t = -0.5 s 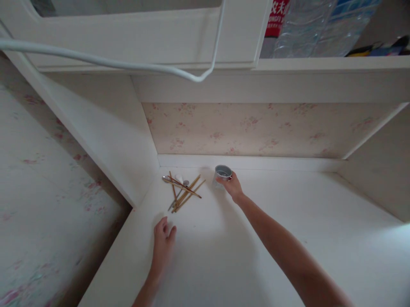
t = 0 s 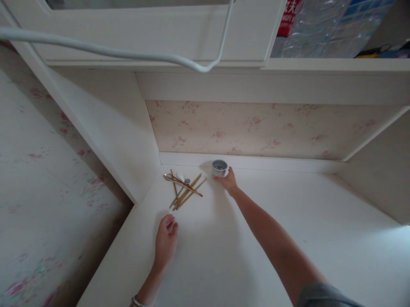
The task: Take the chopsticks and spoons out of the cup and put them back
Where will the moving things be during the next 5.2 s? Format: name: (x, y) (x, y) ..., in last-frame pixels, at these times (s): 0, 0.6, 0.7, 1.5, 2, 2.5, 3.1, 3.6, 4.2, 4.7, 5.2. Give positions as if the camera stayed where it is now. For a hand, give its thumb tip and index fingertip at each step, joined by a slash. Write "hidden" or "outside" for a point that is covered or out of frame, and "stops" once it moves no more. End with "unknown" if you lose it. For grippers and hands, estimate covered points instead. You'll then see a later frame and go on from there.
pair of dark wooden chopsticks: (186, 185) (186, 185) (186, 185) (186, 185) (186, 185) (186, 185) (186, 185) (186, 185) (187, 187) (182, 206) (180, 221)
long metal spoon: (179, 194) (179, 194) (179, 194) (179, 194) (179, 194) (179, 194) (179, 194) (179, 194) hidden hidden (162, 236)
short metal spoon: (172, 179) (172, 179) (172, 179) (172, 179) (172, 179) (172, 179) (172, 179) (172, 179) (171, 178) (170, 190) (166, 200)
white ceramic spoon: (181, 177) (181, 177) (181, 177) (181, 177) (181, 177) (181, 177) (181, 177) (181, 177) (180, 187) (178, 195) (175, 204)
left hand: (176, 223)/(172, 216) (230, 226)/(223, 237) (235, 228)/(230, 241) (234, 232)/(228, 244) (234, 233)/(226, 244) (235, 233)/(227, 244) (235, 233)/(226, 244) (218, 207)/(213, 216) (199, 186)/(196, 182) (195, 207)/(196, 200) (194, 222)/(192, 211)
right hand: (215, 177)/(228, 167) (233, 234)/(236, 251) (236, 236)/(239, 255) (233, 242)/(235, 257) (231, 243)/(232, 255) (231, 243)/(231, 255) (231, 243)/(231, 256) (230, 242)/(234, 258) (232, 237)/(235, 254) (230, 240)/(235, 256) (227, 230)/(227, 242)

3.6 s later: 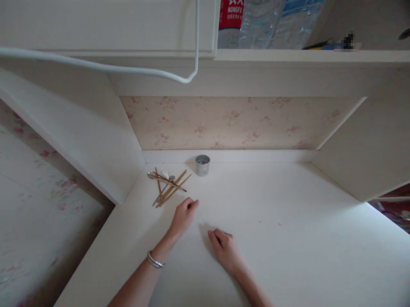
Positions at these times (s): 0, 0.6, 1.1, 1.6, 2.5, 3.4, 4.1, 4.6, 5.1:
perforated metal cup: (202, 165) (202, 165) (202, 165) (202, 165) (206, 170) (218, 210) stops
pair of dark wooden chopsticks: (170, 182) (171, 184) (165, 203) (163, 217) (161, 220) (161, 220) (162, 220) (163, 219) (166, 218)
long metal spoon: (163, 191) hidden hidden (144, 234) (147, 231) (147, 231) hidden hidden hidden
short metal spoon: (156, 177) (155, 176) (154, 188) (149, 199) stops
white ceramic spoon: (165, 175) (164, 184) (162, 192) (158, 201) stops
left hand: (197, 200)/(194, 209) (183, 182)/(181, 178) (178, 202)/(180, 196) (177, 216)/(175, 207) (188, 262)/(195, 259) (199, 250)/(205, 252) (158, 211)/(154, 220) (158, 210)/(157, 217) (160, 202)/(160, 212)
right hand: (209, 232)/(213, 246) (211, 227)/(215, 243) (210, 230)/(214, 245) (207, 221)/(208, 232) (208, 172)/(208, 171) (223, 226)/(222, 214) (223, 240)/(219, 240) stops

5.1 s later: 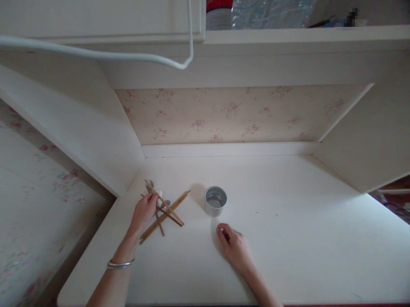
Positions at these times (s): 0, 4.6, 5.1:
pair of dark wooden chopsticks: (164, 209) (216, 188) (215, 188)
left hand: (158, 194)/(158, 204) (219, 221)/(212, 201) unknown
right hand: (220, 229)/(216, 231) (218, 192)/(214, 192) (218, 191)/(213, 193)

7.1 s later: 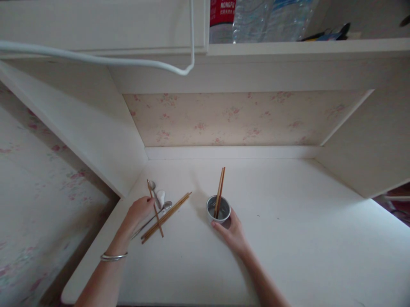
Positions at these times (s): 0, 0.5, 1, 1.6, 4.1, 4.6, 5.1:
light wooden chopstick: (155, 208) (198, 172) (216, 188) (217, 191) hidden hidden hidden
light wooden chopstick: (168, 218) (168, 218) (168, 218) (168, 218) (166, 219) (168, 220) (219, 177)
left hand: (155, 199)/(153, 209) (198, 169)/(198, 163) (217, 190)/(218, 185) (216, 193)/(217, 194) (224, 227)/(217, 199) (224, 227)/(218, 200) unknown

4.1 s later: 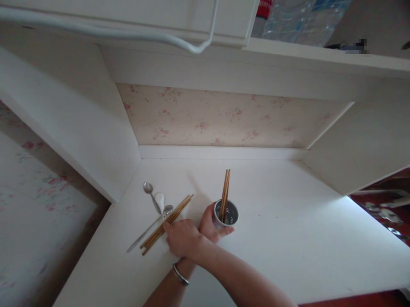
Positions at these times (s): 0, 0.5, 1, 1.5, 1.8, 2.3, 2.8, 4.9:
light wooden chopstick: (168, 226) (172, 226) (233, 181) (235, 196) (230, 196) (229, 196) hidden hidden
light wooden chopstick: (165, 222) (165, 222) (165, 222) (165, 222) (165, 222) (165, 222) (165, 222) (222, 191)
right hand: (169, 238)/(168, 229) (169, 234)/(163, 231) (226, 204)/(231, 184) (236, 193)/(229, 194) (232, 195)/(224, 199) (227, 216)/(232, 195) (220, 228)/(228, 205) (220, 228)/(229, 204)

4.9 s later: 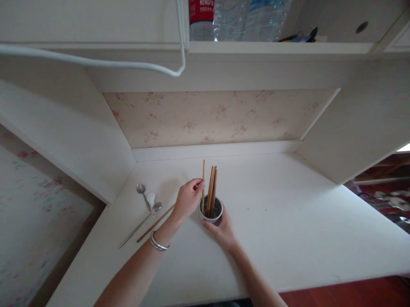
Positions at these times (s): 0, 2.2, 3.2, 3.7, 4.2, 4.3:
light wooden chopstick: (161, 219) (161, 219) (163, 218) (163, 215) (217, 179) (222, 176)
left hand: (204, 182)/(205, 182) (213, 225)/(206, 197) stops
right hand: (204, 222)/(213, 199) (204, 221)/(212, 200) (166, 218)/(164, 214) (169, 213)/(165, 210) (214, 181)/(218, 166) (218, 179)/(225, 163)

